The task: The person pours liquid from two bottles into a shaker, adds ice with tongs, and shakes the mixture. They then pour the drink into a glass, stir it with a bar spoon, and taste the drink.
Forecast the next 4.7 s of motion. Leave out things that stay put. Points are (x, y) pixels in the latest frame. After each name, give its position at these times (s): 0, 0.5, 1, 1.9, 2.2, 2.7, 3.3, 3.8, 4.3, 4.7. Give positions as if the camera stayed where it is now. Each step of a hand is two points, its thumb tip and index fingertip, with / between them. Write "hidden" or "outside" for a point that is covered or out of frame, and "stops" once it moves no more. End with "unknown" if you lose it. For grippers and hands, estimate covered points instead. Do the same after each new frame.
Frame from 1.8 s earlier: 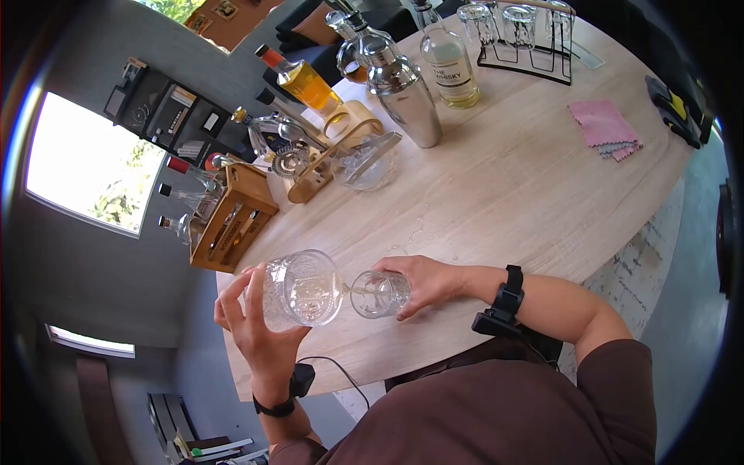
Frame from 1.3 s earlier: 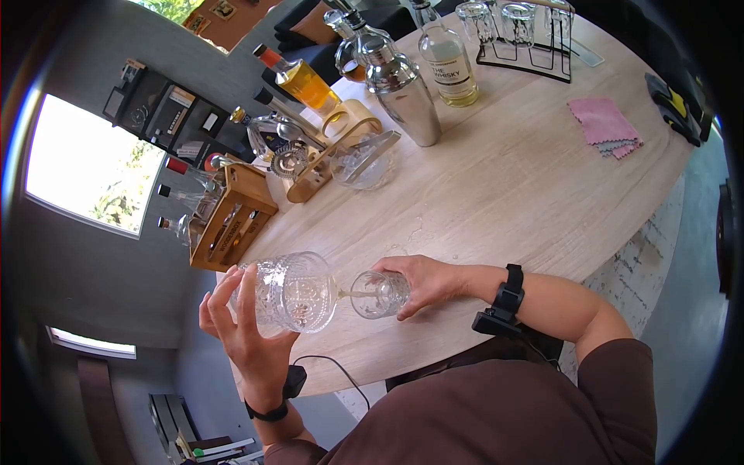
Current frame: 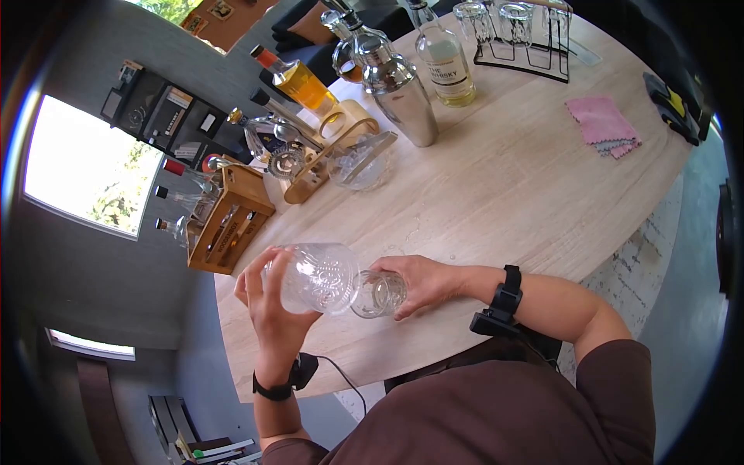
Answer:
large cut-glass mixing glass: (312, 278) (306, 200) (312, 194) stops
patterned glass tumbler: (378, 293) (375, 290) (378, 283) (356, 288) (365, 275) (352, 307) (364, 313) (366, 322) (364, 319) (357, 318)
left hand: (313, 299)/(296, 251) (323, 206)/(303, 196) (323, 212)/(283, 208) (320, 248)/(325, 242) stops
right hand: (400, 319)/(373, 278) (398, 316)/(374, 275) (393, 303)/(368, 258) (364, 307)/(334, 250) (373, 316)/(357, 255) (364, 336)/(331, 287) (378, 338)/(341, 294) (378, 343)/(342, 305) (380, 337)/(339, 302) (372, 338)/(334, 300)

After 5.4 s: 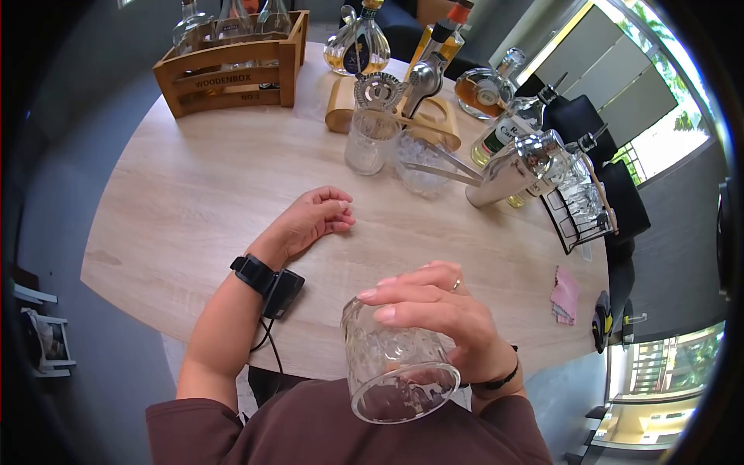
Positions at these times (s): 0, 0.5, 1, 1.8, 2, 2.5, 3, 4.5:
patterned glass tumbler: (395, 357) (415, 358) (425, 367) (398, 320) (386, 335) (376, 349) (372, 355) (389, 350)
right hand: (388, 367)/(375, 319) (405, 367)/(401, 311) (415, 376)/(419, 320) (391, 356)/(383, 270) (387, 369)/(369, 286) (385, 369)/(356, 302) (386, 371)/(356, 311) (385, 364)/(378, 301)

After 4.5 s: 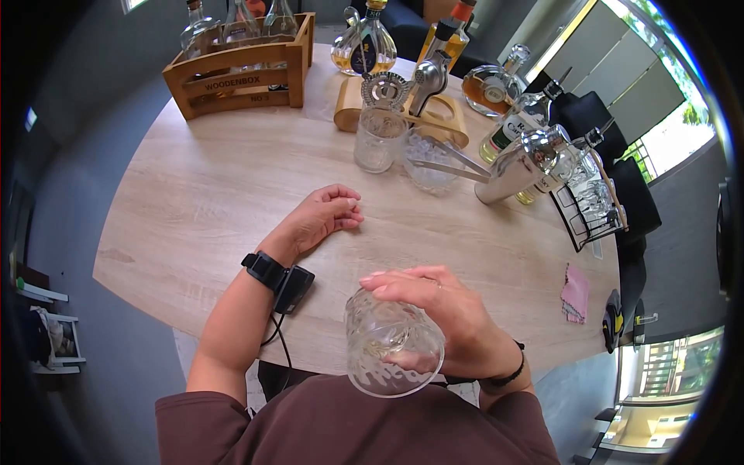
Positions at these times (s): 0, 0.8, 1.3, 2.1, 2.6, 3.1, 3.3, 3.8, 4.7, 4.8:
patterned glass tumbler: (392, 342) (392, 342) (404, 332) (399, 325) (404, 331) (410, 327) (421, 321) (418, 324) (418, 329) (420, 333)
right hand: (389, 356)/(381, 292) (389, 358)/(379, 295) (415, 354)/(386, 286) (423, 344)/(390, 276) (426, 345)/(392, 281) (432, 343)/(396, 280) (435, 341)/(402, 275) (434, 342)/(399, 280) (426, 343)/(402, 279) (424, 347)/(402, 284)

